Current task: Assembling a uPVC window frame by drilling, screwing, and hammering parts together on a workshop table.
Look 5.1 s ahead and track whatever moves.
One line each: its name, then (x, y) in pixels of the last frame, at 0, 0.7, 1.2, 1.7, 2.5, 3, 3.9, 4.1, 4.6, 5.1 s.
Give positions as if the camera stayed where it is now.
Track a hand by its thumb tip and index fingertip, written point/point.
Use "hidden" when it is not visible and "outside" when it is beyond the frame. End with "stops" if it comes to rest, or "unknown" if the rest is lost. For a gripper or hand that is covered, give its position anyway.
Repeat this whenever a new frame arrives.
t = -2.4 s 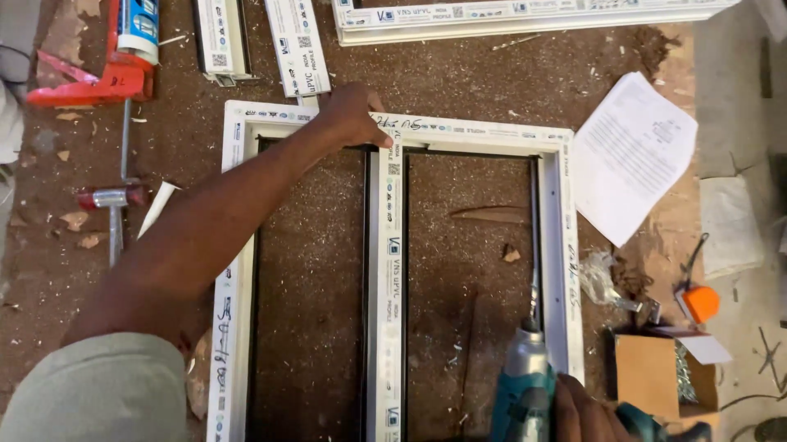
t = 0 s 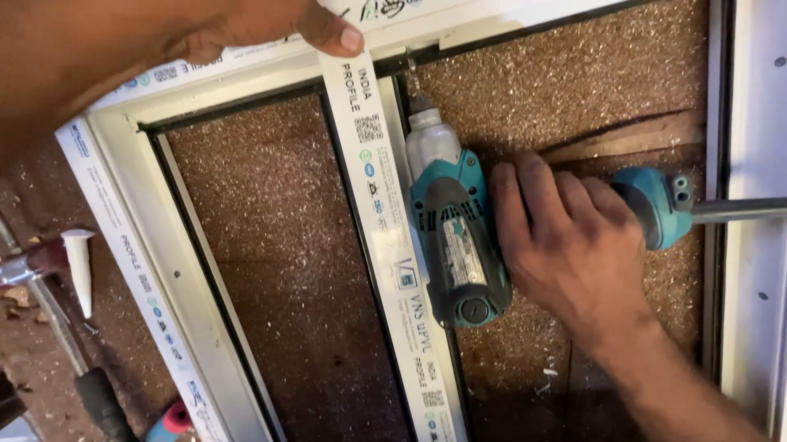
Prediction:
right hand: (519, 198)/(515, 166) (527, 189)/(532, 218) (511, 203)/(518, 213) (499, 191)/(506, 195) (506, 193)/(511, 205) (507, 190)/(507, 193) (513, 179)/(508, 179) (511, 182)/(509, 177) (512, 170)/(508, 178) (509, 178)/(513, 189)

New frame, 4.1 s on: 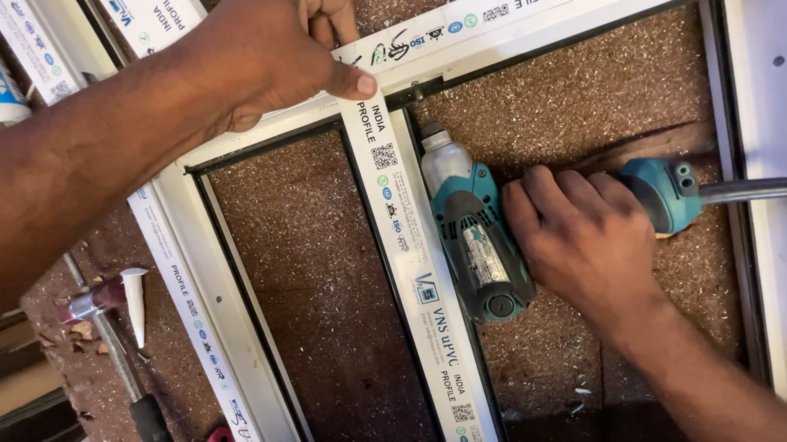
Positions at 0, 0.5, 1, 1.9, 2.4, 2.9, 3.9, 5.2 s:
teal corded drill: (477, 230) (478, 230) (477, 230) outside outside outside (462, 244) (458, 247)
white uPVC window frame with centre bar: (438, 324) (436, 326) (433, 325) (422, 310) (429, 305) (413, 292) (438, 309) (430, 324)
left hand: (368, 88)/(349, 72) (366, 86)/(347, 69) (369, 85)/(350, 71) (373, 66)/(358, 24) (384, 67)/(371, 29) (374, 66)/(361, 36) (389, 81)/(382, 50) (375, 93)/(364, 61)
right hand: (533, 197)/(531, 193) (533, 186)/(530, 194) (530, 193)/(535, 204) outside/(776, 408) unknown

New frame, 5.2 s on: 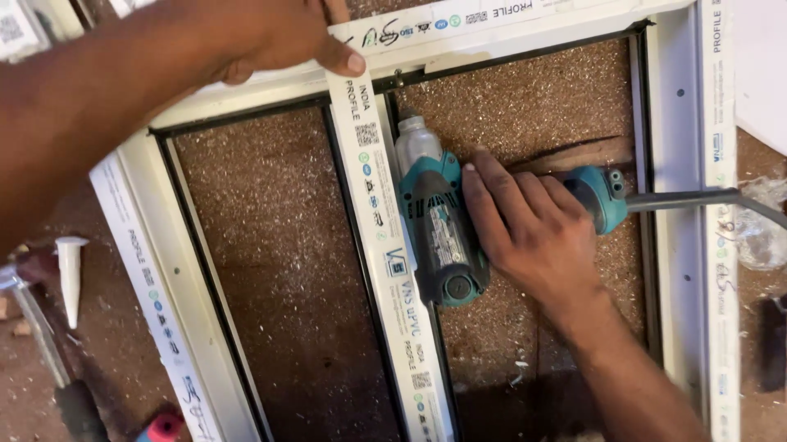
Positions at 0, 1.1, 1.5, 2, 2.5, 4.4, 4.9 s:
teal corded drill: (440, 219) (456, 227) (453, 226) (459, 222) (453, 230) hidden hidden
white uPVC window frame with centre bar: (406, 297) (415, 323) (412, 326) (414, 328) (404, 289) (431, 340) (431, 340)
left hand: (356, 68)/(342, 35) (344, 76)/(317, 52) (341, 80)/(316, 58) (355, 79)/(329, 56) (364, 72)/(347, 42) outside outside
right hand: (487, 199)/(478, 176) (499, 197)/(505, 198) (496, 189)/(503, 193) (506, 183)/(506, 183) (523, 220)/(503, 169) outside unknown

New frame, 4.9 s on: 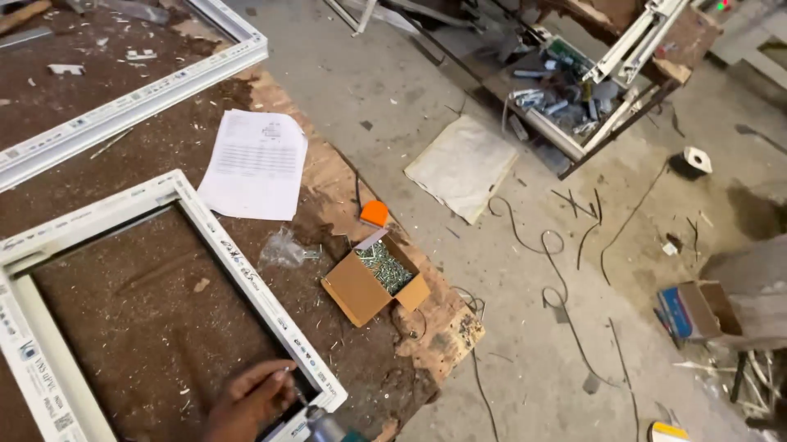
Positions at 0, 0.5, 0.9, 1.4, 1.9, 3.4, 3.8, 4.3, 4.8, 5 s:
teal corded drill: hidden outside outside (193, 428) (134, 339) (95, 288) stops
white uPVC window frame with centre bar: (61, 374) (61, 374) (61, 374) (61, 374) (103, 356) (117, 344) (118, 339) stops
small metal screw: (295, 387) (247, 403) (201, 419) (217, 404) hidden (55, 267) (47, 268) (42, 266) stops
left hand: (281, 376)/(287, 374) (219, 413)/(229, 400) (181, 413)/(194, 404) (198, 402)/(227, 382) (13, 258)/outside (21, 265)/(10, 266) (12, 268)/(2, 265) (7, 265)/outside (5, 267)/outside (4, 270)/outside

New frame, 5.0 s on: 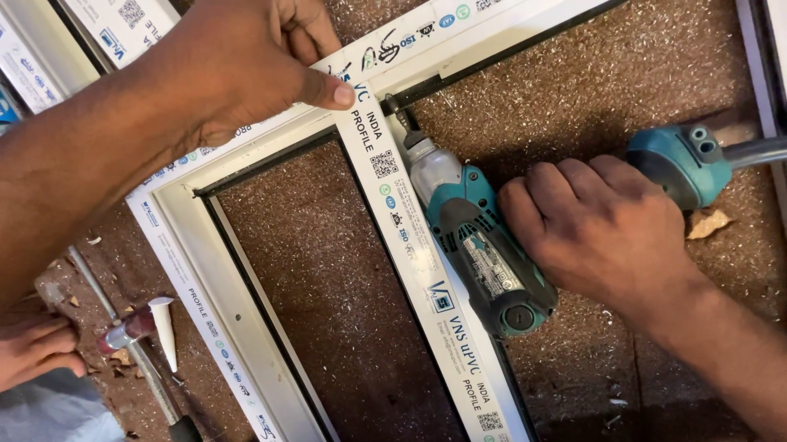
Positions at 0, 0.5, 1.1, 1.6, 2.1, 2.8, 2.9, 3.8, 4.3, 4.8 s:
teal corded drill: (483, 241) (483, 231) (493, 235) (557, 258) outside outside outside outside stops
red-tipped mallet: (157, 386) (157, 386) (157, 386) (157, 386) (157, 386) (157, 386) (157, 386) (298, 292) (302, 127) (264, 122)
white uPVC window frame with centre bar: (459, 331) (461, 334) (465, 338) (478, 369) (466, 368) (339, 322) stops
left hand: (346, 97)/(333, 83) (356, 98)/(340, 81) (390, 82)/(388, 53) (450, 76)/(465, 28) (448, 74)/(443, 36) (244, 239)/(218, 211) (163, 266)/(117, 254) (333, 294)/(287, 201) (340, 260)/(316, 164) (351, 258)/(324, 161)
right hand: (533, 191)/(550, 210) (540, 181)/(554, 190) (595, 214)/(540, 150) (659, 275)/(609, 189) outside outside outside (301, 265)/(272, 189) (341, 125)/(272, 47) (330, 123)/(258, 41)

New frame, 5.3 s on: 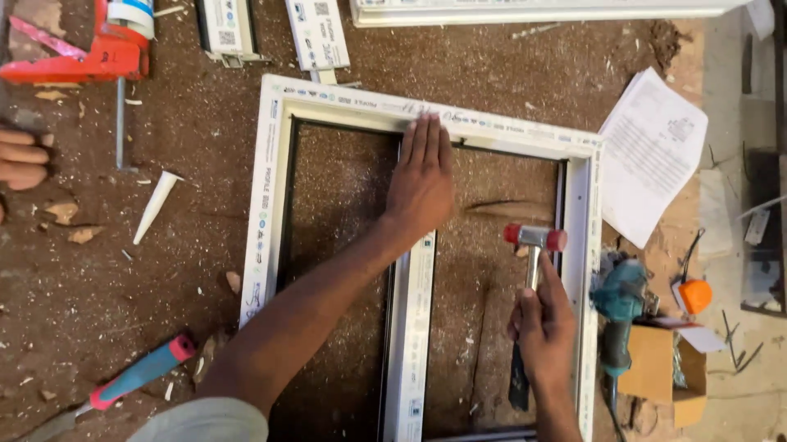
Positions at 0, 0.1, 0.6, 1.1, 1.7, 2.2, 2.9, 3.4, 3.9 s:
red-tipped mallet: (529, 307) (522, 288) (470, 146) (529, 227) (528, 258) (502, 229) (502, 229) (508, 141) (577, 139)
white uPVC window frame with centre bar: (422, 276) (422, 276) (422, 276) (422, 276) (422, 276) (422, 276) (401, 314) (380, 283) (371, 291)
left hand: (440, 173)/(437, 128) (437, 174)/(438, 128) (440, 208)/(437, 143) (446, 174)/(443, 125) (442, 180)/(447, 141) (435, 395)/(430, 334) outside outside outside
right hand: (527, 290)/(544, 250) (518, 277)/(538, 239) (470, 139)/(465, 98) (523, 211)/(549, 173) (504, 276)/(533, 223) (495, 220)/(499, 204) outside (496, 128)/(484, 129) (581, 137)/(607, 112)

